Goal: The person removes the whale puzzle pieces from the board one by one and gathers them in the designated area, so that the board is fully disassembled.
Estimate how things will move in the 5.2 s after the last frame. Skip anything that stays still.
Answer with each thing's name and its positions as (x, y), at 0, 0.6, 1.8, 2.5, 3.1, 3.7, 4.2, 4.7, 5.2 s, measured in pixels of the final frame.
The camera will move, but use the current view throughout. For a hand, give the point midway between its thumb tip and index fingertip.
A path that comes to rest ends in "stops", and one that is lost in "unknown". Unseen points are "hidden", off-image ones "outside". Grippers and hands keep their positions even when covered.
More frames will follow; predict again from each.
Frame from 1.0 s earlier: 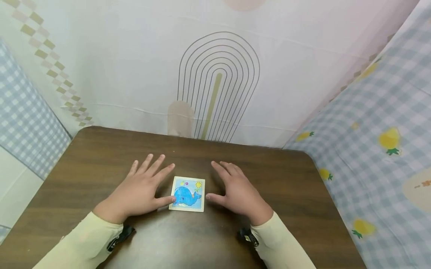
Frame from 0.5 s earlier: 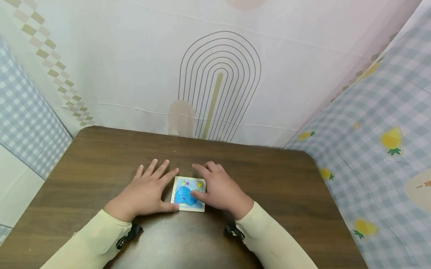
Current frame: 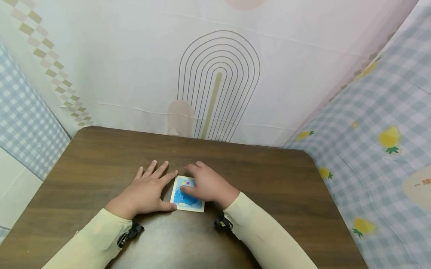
light blue corner puzzle piece: (181, 182) (181, 182) (181, 183) (181, 182) (180, 183) (180, 182) (180, 184) (179, 184) (191, 176)
right hand: (184, 178) (180, 182) (180, 185) (182, 185) (182, 185) (181, 185) (179, 184) (180, 184) (193, 174)

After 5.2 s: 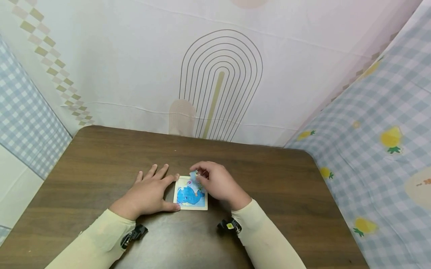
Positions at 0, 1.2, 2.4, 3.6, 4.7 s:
light blue corner puzzle piece: (193, 176) (222, 166) (222, 168) hidden (222, 168)
right hand: (195, 174) (227, 163) (226, 165) (200, 175) (188, 185)

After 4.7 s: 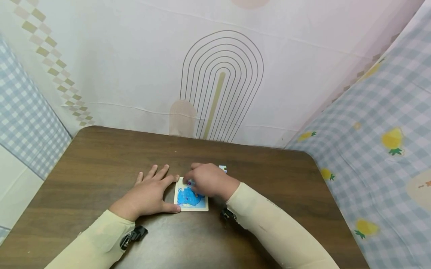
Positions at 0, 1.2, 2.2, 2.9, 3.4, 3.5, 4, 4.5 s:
puzzle piece with purple spot: (191, 183) (190, 184) (190, 185) (192, 184) (202, 179) (205, 178) (221, 169) (234, 166)
right hand: (189, 186) (191, 185) (188, 186) (192, 181) (205, 178) (208, 177) (226, 166) (238, 162)

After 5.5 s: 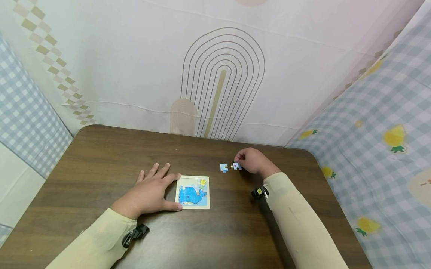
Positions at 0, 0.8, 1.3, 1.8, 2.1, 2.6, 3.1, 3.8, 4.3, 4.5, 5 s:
right hand: (240, 162) (240, 163) (239, 157) (225, 162) (214, 171) (205, 183) (201, 184) (200, 186) (200, 186) (200, 185) (200, 182)

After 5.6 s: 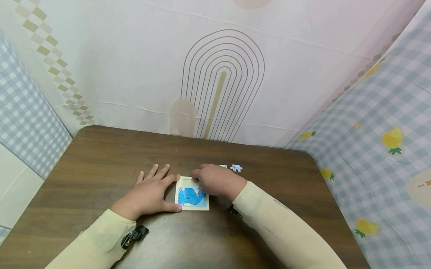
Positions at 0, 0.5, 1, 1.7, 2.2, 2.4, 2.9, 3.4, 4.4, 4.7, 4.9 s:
puzzle piece with yellow sun: (201, 185) (202, 184) (201, 183) (201, 184) (203, 179) (205, 178) (214, 171) (224, 165) (248, 160) (250, 164) (250, 166)
right hand: (199, 184) (199, 185) (200, 184) (202, 184) (206, 179) (208, 177) (217, 168) (228, 160) (252, 156) (254, 160) (254, 161)

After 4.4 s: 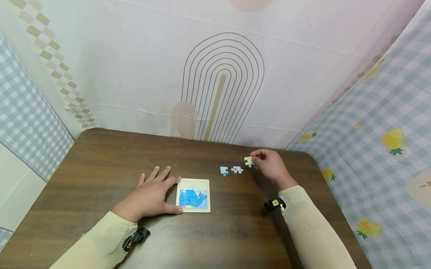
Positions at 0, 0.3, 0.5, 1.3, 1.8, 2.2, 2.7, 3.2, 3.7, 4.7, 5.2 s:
right hand: (253, 157) (254, 161) (254, 162) (254, 165) (255, 165) (244, 163) (214, 178) (196, 188) (186, 192) stops

